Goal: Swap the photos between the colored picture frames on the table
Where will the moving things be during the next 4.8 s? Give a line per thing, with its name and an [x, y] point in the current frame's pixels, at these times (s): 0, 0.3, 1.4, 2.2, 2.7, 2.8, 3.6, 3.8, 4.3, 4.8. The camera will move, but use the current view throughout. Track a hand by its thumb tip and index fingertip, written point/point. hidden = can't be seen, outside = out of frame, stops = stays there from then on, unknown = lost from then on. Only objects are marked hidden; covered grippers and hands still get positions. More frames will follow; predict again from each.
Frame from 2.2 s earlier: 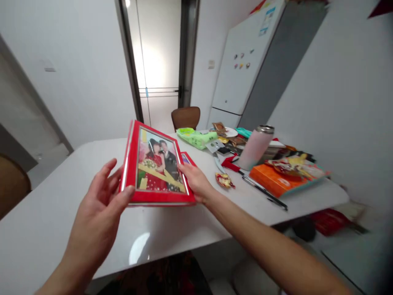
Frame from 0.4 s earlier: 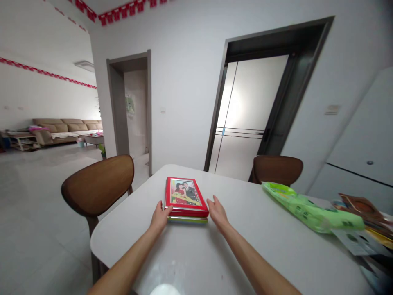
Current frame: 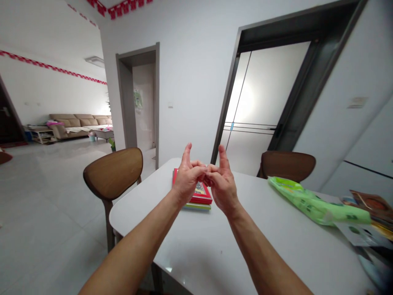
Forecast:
red picture frame: [192, 187] [192, 187] [193, 198] [195, 255] [194, 255] [194, 255] [194, 250] stops
photo of couple with red dress: [199, 188] [199, 188] [194, 197] hidden hidden hidden hidden hidden hidden hidden
left hand: [204, 171]/[190, 147] [201, 180]/[195, 167] [186, 204]/[187, 202] outside/[220, 289] outside/[217, 287] outside/[216, 290] [173, 254]/[173, 229] [172, 252]/[174, 229] stops
right hand: [205, 175]/[218, 148] [203, 184]/[204, 171] [192, 219]/[191, 208] [217, 250]/[211, 234] [218, 250]/[214, 239] [218, 250]/[214, 239] [200, 238]/[197, 234] [179, 238]/[179, 242] [190, 222]/[190, 222] [199, 264]/[187, 252]

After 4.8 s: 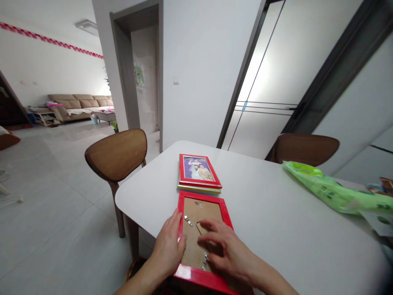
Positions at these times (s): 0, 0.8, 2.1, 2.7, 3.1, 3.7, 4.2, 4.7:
red picture frame: [204, 235] [206, 237] [214, 238] [218, 234] stops
brown frame backing board: [203, 234] [207, 228] [155, 219] stops
photo of couple with red dress: hidden hidden [214, 230] [179, 226] [181, 227] [195, 203] [227, 234] [224, 234]
left hand: [181, 234]/[183, 213] [189, 233]/[185, 212] [237, 276]/[242, 232] [159, 235]/[159, 216] [165, 240]/[168, 221] [181, 234]/[190, 211] [202, 249]/[197, 217] [204, 276]/[210, 246]
right hand: [210, 249]/[197, 237] [214, 236]/[205, 219] [233, 217]/[237, 200] [240, 223]/[238, 214] [216, 219]/[215, 207] [202, 205]/[196, 198] [238, 221]/[231, 207] [235, 219]/[226, 209]

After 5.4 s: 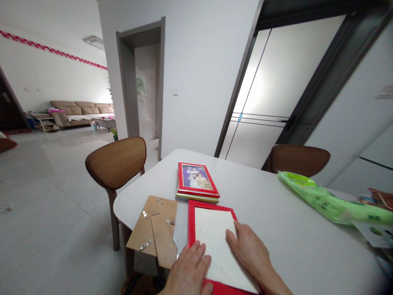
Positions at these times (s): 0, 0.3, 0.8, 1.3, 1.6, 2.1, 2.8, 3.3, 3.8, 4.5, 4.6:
brown frame backing board: [155, 228] [155, 228] [155, 228] [157, 226] [163, 216] [219, 243] [217, 241] stops
left hand: [211, 290]/[210, 260] [204, 290]/[209, 257] [205, 290]/[211, 259] [136, 244]/[151, 226] [152, 238]/[165, 227] [225, 280]/[232, 273] outside/[214, 275] outside/[212, 276] outside/[212, 274] outside/[211, 274] outside/[211, 271]
right hand: [230, 229]/[230, 226] [234, 226]/[233, 218] [231, 232]/[232, 222] [188, 240]/[185, 226] [172, 242]/[176, 218] [242, 282]/[237, 259] [231, 241]/[228, 233] [233, 267]/[225, 246] [227, 274]/[214, 272] outside/[211, 270] outside/[210, 271]

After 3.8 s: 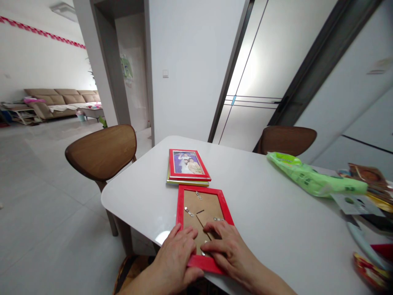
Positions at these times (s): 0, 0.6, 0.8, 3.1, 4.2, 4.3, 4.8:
red picture frame: [204, 225] [203, 226] [203, 226] [261, 211] [270, 217] stops
red picture frame: [188, 164] [188, 164] [188, 164] [188, 164] [188, 164] [186, 164] [198, 207]
purple wedding photo with beige back: [187, 163] [187, 163] [187, 163] [187, 163] [187, 163] [186, 163] [201, 206]
left hand: [202, 277]/[199, 253] [199, 279]/[198, 254] [199, 279]/[198, 251] [265, 269]/[230, 212] [195, 190]/[193, 185] [183, 184]/[182, 183] [192, 212]/[192, 200]
right hand: [213, 252]/[200, 252] [211, 277]/[198, 250] [211, 275]/[198, 251] unknown

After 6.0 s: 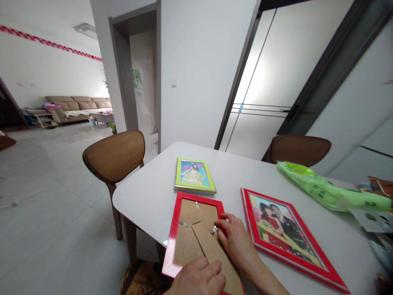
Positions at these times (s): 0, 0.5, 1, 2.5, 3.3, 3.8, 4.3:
red picture frame: [200, 239] [201, 236] [201, 236] [205, 243] [213, 238] [213, 234] [212, 232]
brown frame backing board: [199, 236] [200, 231] [203, 232] [197, 228] [156, 219] [153, 220] [153, 220]
purple wedding photo with beige back: hidden hidden hidden hidden [215, 238] [205, 219] [172, 223]
left hand: [220, 294]/[220, 283] outside/[187, 268] outside/[188, 269] [185, 221]/[183, 211] [151, 212]/[150, 198] [214, 258]/[227, 230] [152, 238]/[155, 220]
right hand: [221, 227]/[214, 223] [199, 264]/[193, 271] [184, 219]/[183, 225] [211, 237]/[204, 219] [237, 225]/[237, 208] [231, 219]/[237, 204] [232, 225]/[231, 212]

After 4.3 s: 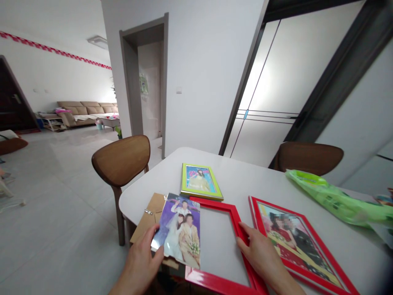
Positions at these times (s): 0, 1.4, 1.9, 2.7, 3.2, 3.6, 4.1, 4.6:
brown frame backing board: [151, 219] [151, 219] [151, 219] [151, 219] [160, 227] [164, 218] [222, 243] [220, 239]
purple wedding photo with beige back: [180, 230] [215, 223] [226, 244] [220, 242] [220, 242] [220, 242] hidden hidden
left hand: [159, 245]/[162, 227] [207, 239]/[202, 215] [207, 279]/[209, 245] [211, 279]/[217, 259] [140, 251]/[151, 224] [148, 237]/[156, 220] [211, 273]/[216, 249] [224, 287]/[216, 250]
right hand: [241, 235]/[239, 222] [226, 221]/[220, 211] [237, 229]/[229, 213] [232, 227]/[232, 228] [218, 225]/[218, 217] [168, 242]/[169, 219] [243, 280]/[237, 256] [239, 271]/[233, 251]

